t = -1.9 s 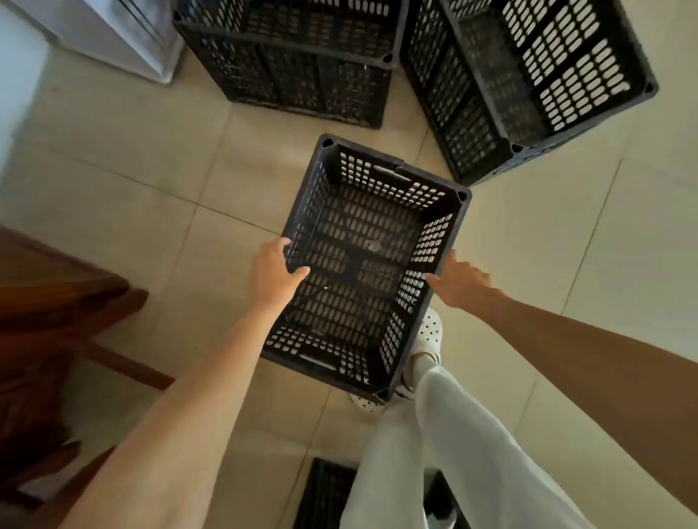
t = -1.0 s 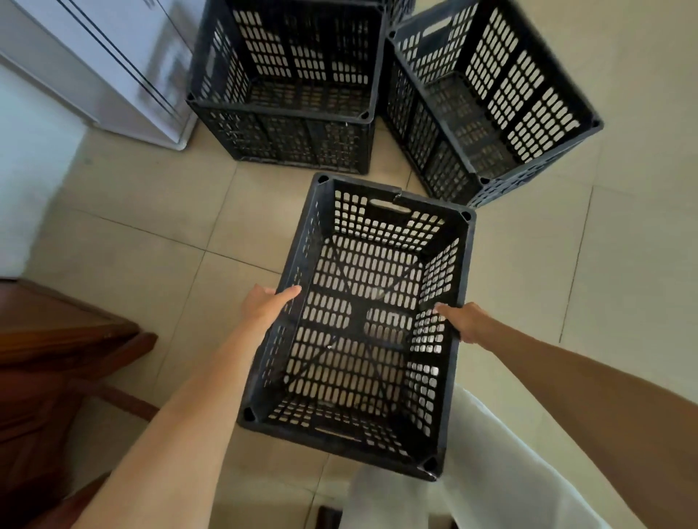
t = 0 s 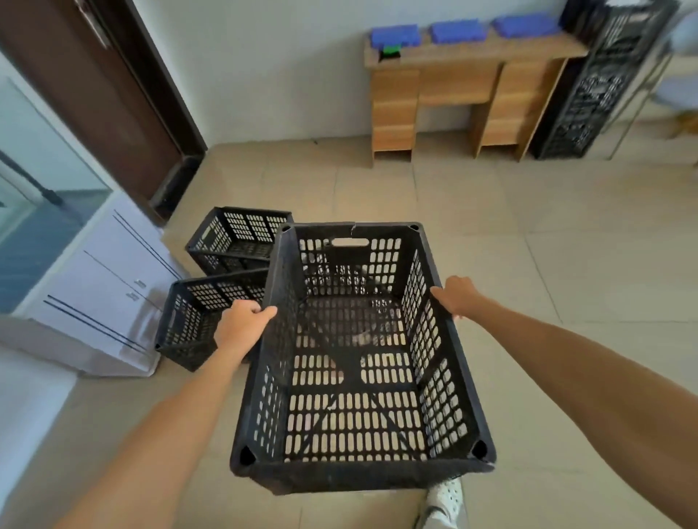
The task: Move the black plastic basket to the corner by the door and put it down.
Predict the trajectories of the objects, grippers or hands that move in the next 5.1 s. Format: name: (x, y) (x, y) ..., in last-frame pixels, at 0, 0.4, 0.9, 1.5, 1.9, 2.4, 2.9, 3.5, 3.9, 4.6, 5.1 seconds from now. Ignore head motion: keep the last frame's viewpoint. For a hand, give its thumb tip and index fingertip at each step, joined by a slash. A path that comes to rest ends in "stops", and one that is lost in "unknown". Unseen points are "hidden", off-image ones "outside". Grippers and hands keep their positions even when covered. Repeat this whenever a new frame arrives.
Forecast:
black plastic basket: (354, 358) (448, 264) (450, 186) (433, 129) (425, 95) (385, 82) (335, 60) (305, 47) (284, 55) (261, 77) (259, 104)
left hand: (275, 308)/(260, 328) (373, 210)/(363, 224) (389, 137)/(379, 143) (387, 90)/(379, 104) (377, 70)/(374, 79) (339, 60)/(338, 69) (297, 43)/(297, 52) (273, 38)/(274, 46) (254, 51)/(256, 57) (242, 80)/(243, 88) (247, 113)/(246, 116)
right hand: (436, 286)/(447, 301) (526, 201)/(541, 209) (511, 129)/(521, 132) (480, 85)/(486, 88) (453, 53)/(458, 55) (401, 46)/(401, 50) (351, 35)/(352, 41) (314, 29)/(315, 33) (294, 41)/(294, 42) (267, 64)/(268, 65) (261, 90)/(260, 91)

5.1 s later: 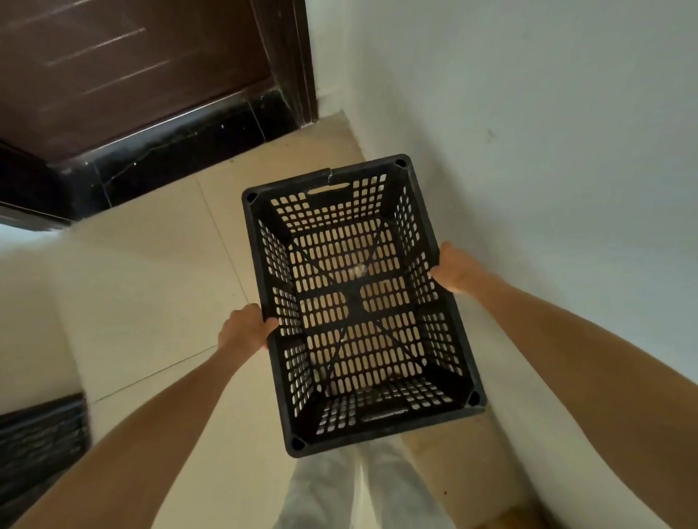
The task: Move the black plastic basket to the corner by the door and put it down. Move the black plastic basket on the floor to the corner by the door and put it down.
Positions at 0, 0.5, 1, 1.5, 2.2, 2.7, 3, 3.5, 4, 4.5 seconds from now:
black plastic basket: (358, 303) (347, 291) (349, 292) (347, 285) stops
left hand: (271, 319)/(261, 324) (284, 308)/(278, 312) (295, 312)/(286, 315) (267, 315)/(269, 305) outside unknown
right hand: (430, 267)/(438, 252) (404, 263)/(408, 252) (403, 264)/(409, 253) (352, 246)/(345, 238) outside unknown

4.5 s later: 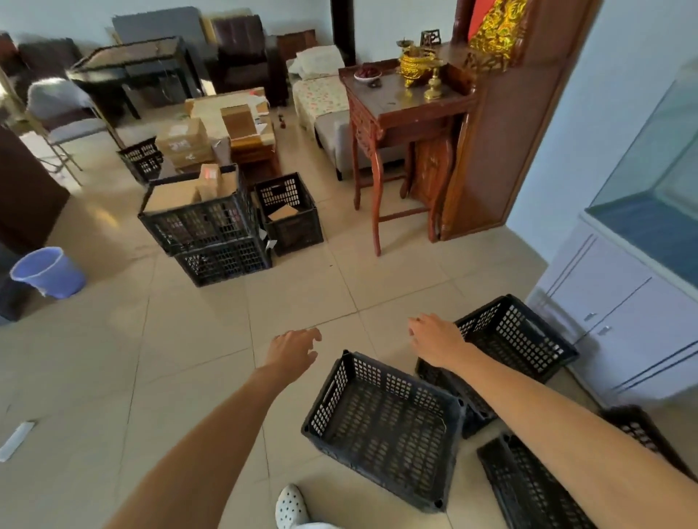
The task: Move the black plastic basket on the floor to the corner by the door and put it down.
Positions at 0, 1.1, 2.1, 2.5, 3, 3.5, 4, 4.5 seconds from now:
black plastic basket: (387, 429) (387, 429) (387, 429) (381, 422) (364, 419) (368, 424) (401, 450) outside
left hand: (315, 347)/(320, 334) (387, 344)/(397, 343) (386, 370)/(399, 372) (396, 385)/(404, 376) (403, 384)/(400, 373) (420, 375)/(427, 371) (478, 384)/(481, 376) outside
right hand: (416, 331)/(411, 328) (438, 449)/(443, 449) (365, 456)/(362, 467) (371, 450)/(363, 471) (371, 455)/(354, 476) (341, 474)/(331, 486) outside outside

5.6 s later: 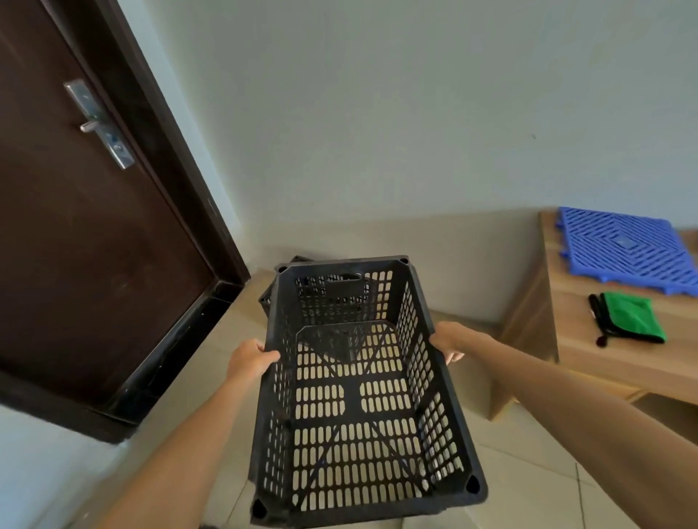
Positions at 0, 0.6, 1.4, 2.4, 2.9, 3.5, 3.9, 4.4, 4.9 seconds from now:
black plastic basket: (358, 390) (338, 273) (313, 242) stops
left hand: (279, 356)/(270, 358) (277, 275)/(271, 276) (271, 261)/(264, 262) (286, 275)/(282, 279) (287, 276)/(282, 281) (286, 276)/(281, 281) (290, 277)/(282, 281) (288, 279)/(281, 282) (338, 268)/(328, 267)
right hand: (427, 339)/(432, 349) (383, 241)/(383, 248) (346, 219)/(346, 223) (332, 226)/(334, 228) (327, 226)/(327, 226) (330, 227)/(328, 227) (334, 227)/(331, 227) (335, 229)/(331, 228) (344, 255)/(336, 250)

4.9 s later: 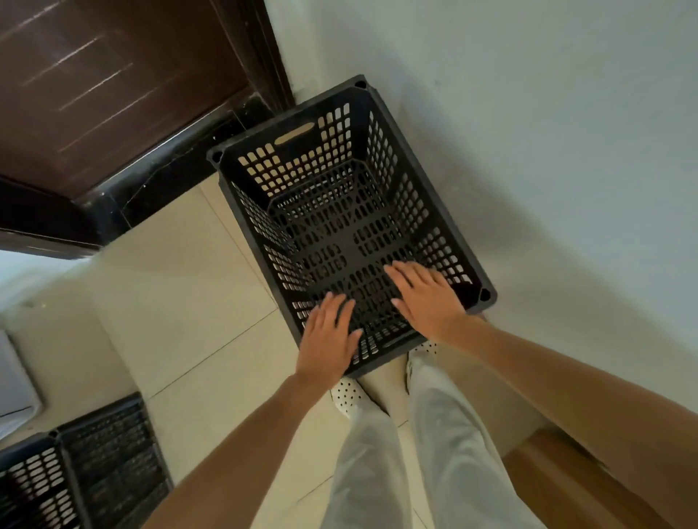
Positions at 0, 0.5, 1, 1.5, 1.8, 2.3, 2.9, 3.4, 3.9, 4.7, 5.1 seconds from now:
black plastic basket: (349, 227) (347, 230) (342, 230) (356, 240) (354, 236) (345, 227) (328, 219) (328, 217) (327, 234) (344, 235) (347, 235)
left hand: (359, 326)/(349, 297) (411, 356)/(407, 325) (394, 347)/(390, 311) (384, 180)/(404, 124) (381, 172)/(401, 111) (351, 151)/(365, 86) (269, 162)/(257, 109) (269, 165)/(258, 111) (248, 186)/(245, 125) (272, 281)/(289, 258) (272, 281)/(292, 256)
right hand: (394, 298)/(390, 264) (422, 313)/(416, 302) (422, 297)/(418, 270) (420, 197)/(421, 151) (402, 185)/(410, 138) (388, 175)/(393, 119) (287, 149)/(268, 96) (291, 151)/(268, 99) (294, 168)/(270, 115) (268, 297)/(286, 270) (282, 303)/(286, 278)

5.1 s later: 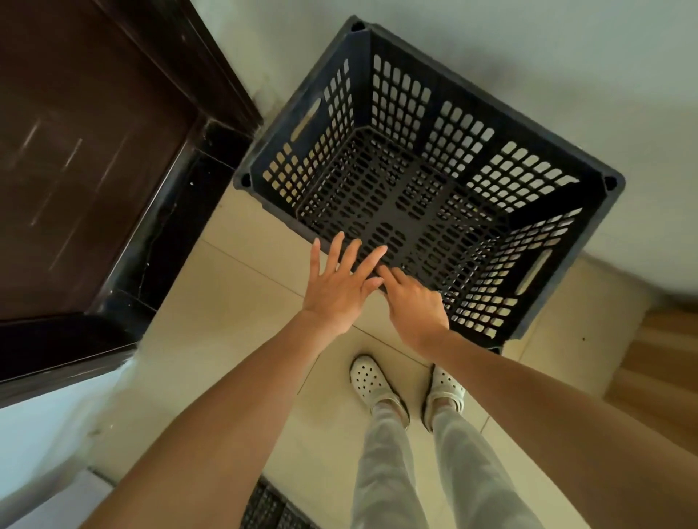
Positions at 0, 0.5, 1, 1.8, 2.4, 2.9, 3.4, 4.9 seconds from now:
left hand: (378, 275)/(380, 241) (360, 307)/(359, 260) (209, 512)/(200, 463) outside outside outside outside outside
right hand: (390, 297)/(380, 268) (381, 311)/(384, 260) (362, 396)/(318, 366) outside outside outside outside outside

